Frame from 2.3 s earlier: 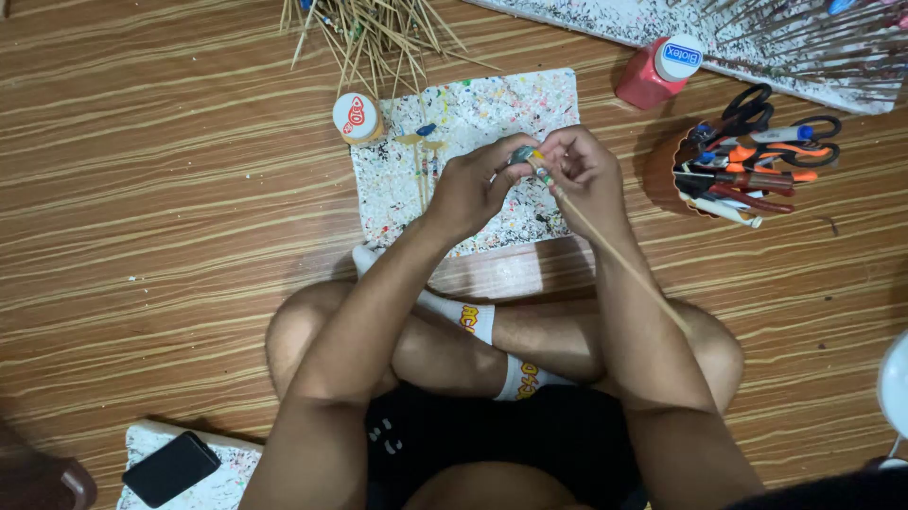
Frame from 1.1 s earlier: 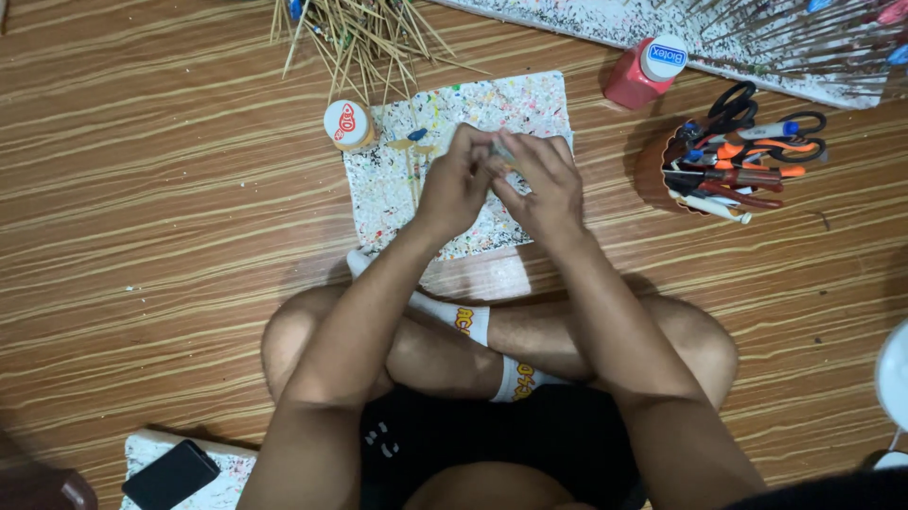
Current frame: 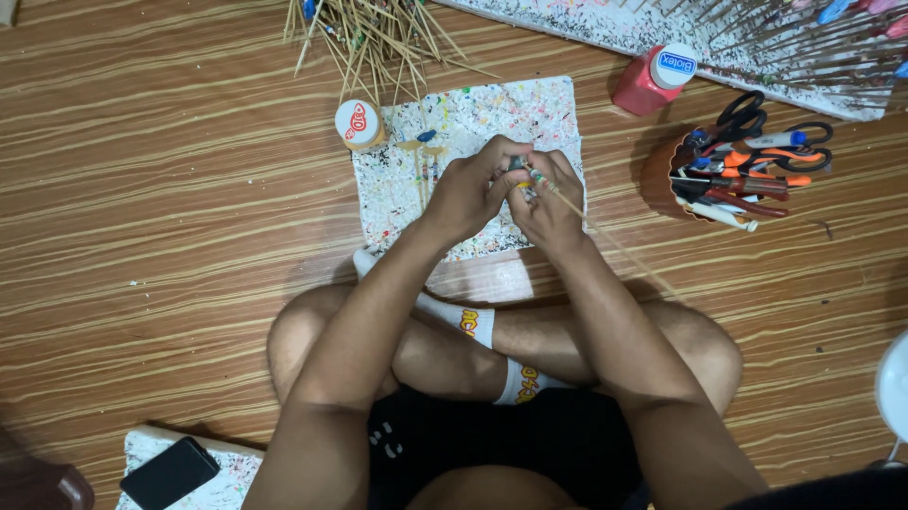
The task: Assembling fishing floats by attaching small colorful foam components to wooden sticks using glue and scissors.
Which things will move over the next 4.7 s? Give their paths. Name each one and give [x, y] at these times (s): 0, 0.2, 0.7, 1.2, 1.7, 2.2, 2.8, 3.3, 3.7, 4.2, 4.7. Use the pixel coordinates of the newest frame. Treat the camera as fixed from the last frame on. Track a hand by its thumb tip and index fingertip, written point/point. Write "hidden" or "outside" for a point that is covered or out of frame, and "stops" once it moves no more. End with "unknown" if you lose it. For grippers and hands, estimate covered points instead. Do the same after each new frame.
small gray-green float piece: [515, 163] [517, 162] [519, 163] [540, 175] [541, 190] [533, 180] [532, 177] [535, 166] [578, 146] [551, 151] [522, 163]
thin yellow tool: [526, 186] [529, 184] [551, 179] [574, 174] [565, 180] [553, 173] [554, 168] [565, 156] [606, 138] [589, 144] [551, 164]
wooden stick with tan foam float: [596, 229] [584, 229] [559, 204] [530, 175] [527, 187] [517, 178] [515, 175] [504, 159] [434, 209] [434, 245] [434, 245]
left hand: [527, 177]/[525, 150] [521, 175]/[512, 157] [518, 161]/[489, 166] [528, 181]/[541, 151] [545, 209]/[549, 177] [541, 201]/[541, 168] [538, 194]/[537, 164] [514, 163]/[523, 141] [446, 120]/[438, 125] [503, 153]/[500, 132] [522, 178]/[516, 166]
right hand: [511, 172]/[510, 161] [516, 170]/[519, 170] [508, 172]/[531, 192] [548, 180]/[538, 160] [550, 191]/[545, 182] [540, 185]/[528, 165] [541, 179]/[531, 167] [547, 172]/[542, 162] [585, 148]/[585, 141] [556, 151]/[564, 144] [529, 176]/[524, 164]

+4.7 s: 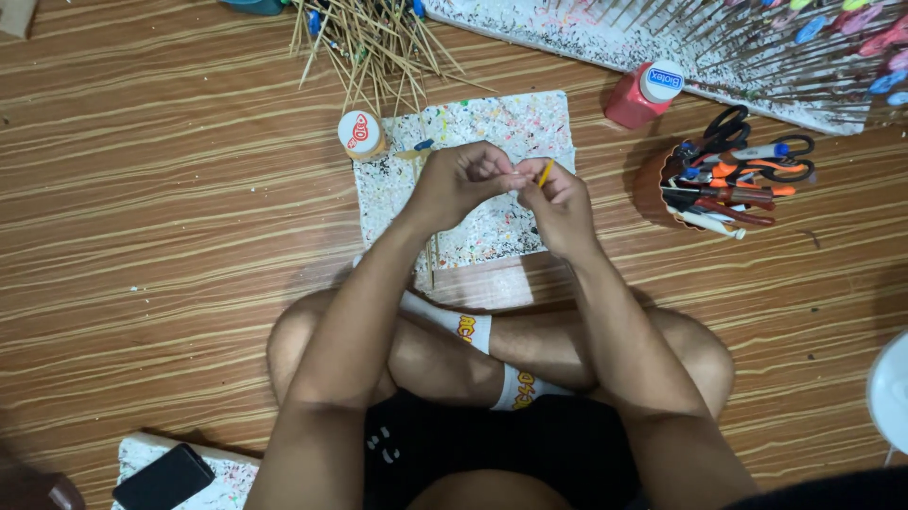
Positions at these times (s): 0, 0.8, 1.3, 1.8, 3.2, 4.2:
small gray-green float piece: [516, 173] [526, 161] [527, 180] [528, 175] [498, 143] [497, 140]
thin yellow tool: [545, 174] [570, 181] [572, 223] [579, 221] [639, 147] [755, 154]
left hand: [516, 188]/[510, 176] [521, 184]/[516, 148] [519, 182]/[519, 174] [514, 179]/[520, 169] [497, 153]/[501, 135] [497, 155]/[494, 134]
right hand: [523, 186]/[518, 174] [543, 165]/[531, 160] [528, 184]/[526, 183] [529, 180]/[534, 184] [620, 149]/[618, 138] [711, 139]/[764, 106]

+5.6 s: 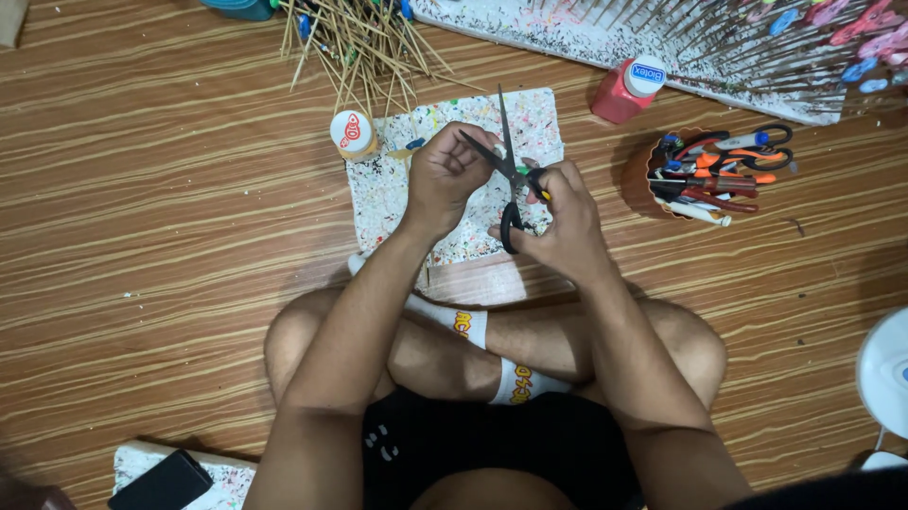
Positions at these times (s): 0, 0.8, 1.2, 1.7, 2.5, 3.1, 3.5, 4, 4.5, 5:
black-handled scissors: [514, 177] [515, 177] [515, 177] [517, 177] [516, 176] [516, 176] [555, 162] [565, 145] [719, 161] [711, 173]
thin yellow tool: [545, 194] [549, 199] [551, 199] [556, 198] [558, 203] [560, 207] [579, 193] [594, 179] [773, 166] [751, 166]
right hand: [497, 230]/[532, 200] [505, 227]/[537, 205] [504, 224]/[538, 204] [502, 224]/[549, 202] [504, 221]/[550, 206] [509, 216]/[550, 208] [542, 204]/[558, 210] [556, 184]/[567, 193] [730, 190]/[740, 178] [741, 183]/[729, 176]

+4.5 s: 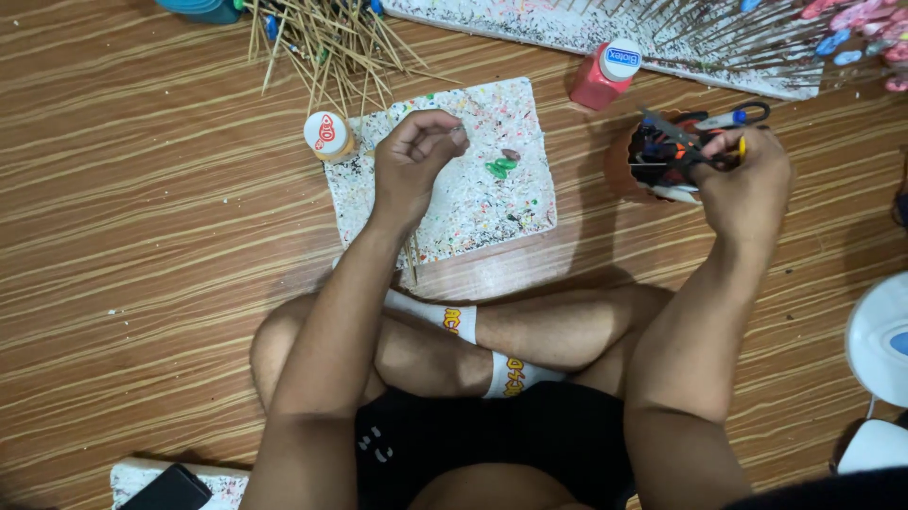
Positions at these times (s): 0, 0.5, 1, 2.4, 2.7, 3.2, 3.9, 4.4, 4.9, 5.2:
black-handled scissors: [690, 144] [683, 157] hidden [668, 134] stops
small gray-green float piece: [460, 129] [465, 134] [476, 145] [504, 161] [511, 167] [507, 165] [506, 163] [504, 168] [513, 171] [504, 175]
thin yellow tool: [742, 146] [723, 147] [642, 142] [563, 180] [545, 181] [555, 185] [554, 181] [543, 178] [564, 169] [559, 176]
left hand: [459, 142]/[454, 124] [459, 143]/[458, 129] [473, 151]/[470, 135] [493, 160]/[495, 159] [502, 179]/[501, 161] [496, 173]/[498, 157] [500, 175]/[498, 156] [498, 173]/[498, 159] [497, 177]/[500, 165] [492, 173]/[494, 160]
right hand: [703, 173]/[712, 160] [714, 166]/[701, 159] [601, 131]/[606, 110] [505, 172]/[515, 156] [514, 174]/[513, 132] [508, 171]/[508, 153] [504, 169]/[509, 155] [507, 175]/[500, 158] [519, 173]/[525, 170] [518, 175]/[516, 174]

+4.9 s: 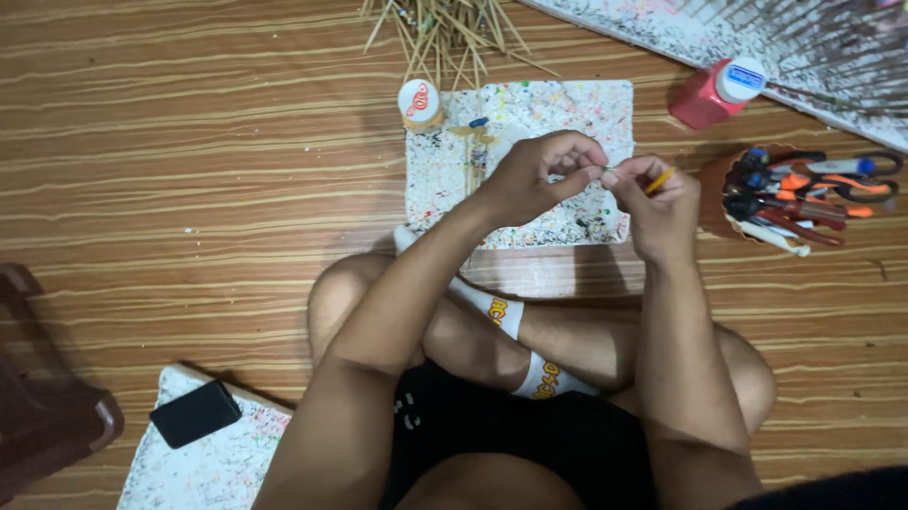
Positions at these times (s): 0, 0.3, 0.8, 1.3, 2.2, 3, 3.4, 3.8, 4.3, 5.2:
small gray-green float piece: [606, 173] [597, 174] [608, 173] [607, 162] [606, 171] [608, 175] [597, 154] [600, 151] [593, 157] [592, 159]
thin yellow tool: [658, 181] [653, 188] [642, 178] [652, 188] [660, 193] [660, 192] [623, 166] [603, 168] stops
left hand: [593, 175]/[599, 163] [588, 170]/[593, 158] [594, 183]/[602, 169] [597, 175]/[601, 153] [601, 184]/[606, 160] [600, 185]/[605, 164] [587, 163]/[596, 141] [592, 166]/[596, 142] [584, 175]/[588, 153] [585, 175]/[586, 161]
right hand: [609, 176]/[616, 174] [609, 178]/[606, 176] [615, 171]/[617, 171] [618, 170]/[617, 165] [621, 174]/[624, 162] [626, 171]/[621, 160] [624, 175]/[622, 139] [608, 183]/[614, 156] [599, 184]/[607, 158] [604, 183]/[602, 158]

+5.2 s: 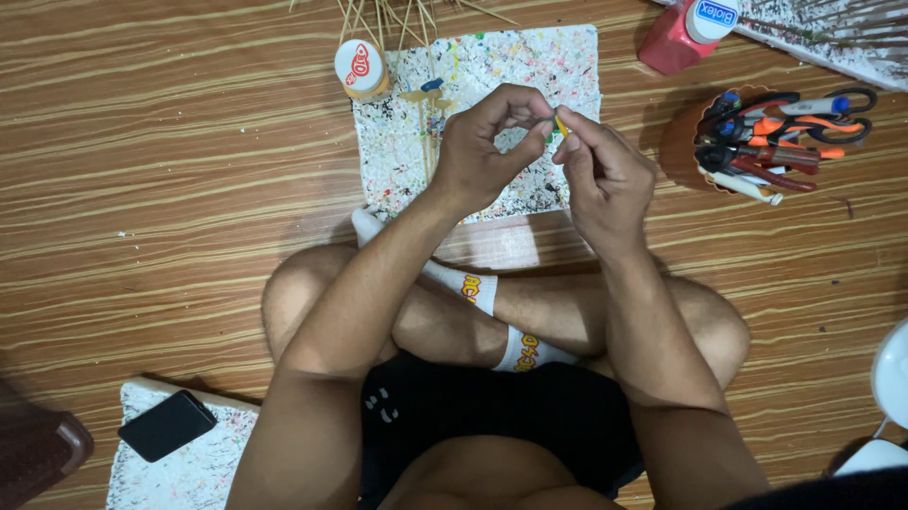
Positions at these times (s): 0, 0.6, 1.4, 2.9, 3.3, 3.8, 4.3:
right hand: [568, 141]/[563, 113] [562, 141]/[566, 104] [568, 137]/[566, 108] [564, 139]/[565, 113] [566, 139]/[565, 110] [584, 132]/[577, 111] [559, 139]/[566, 108]

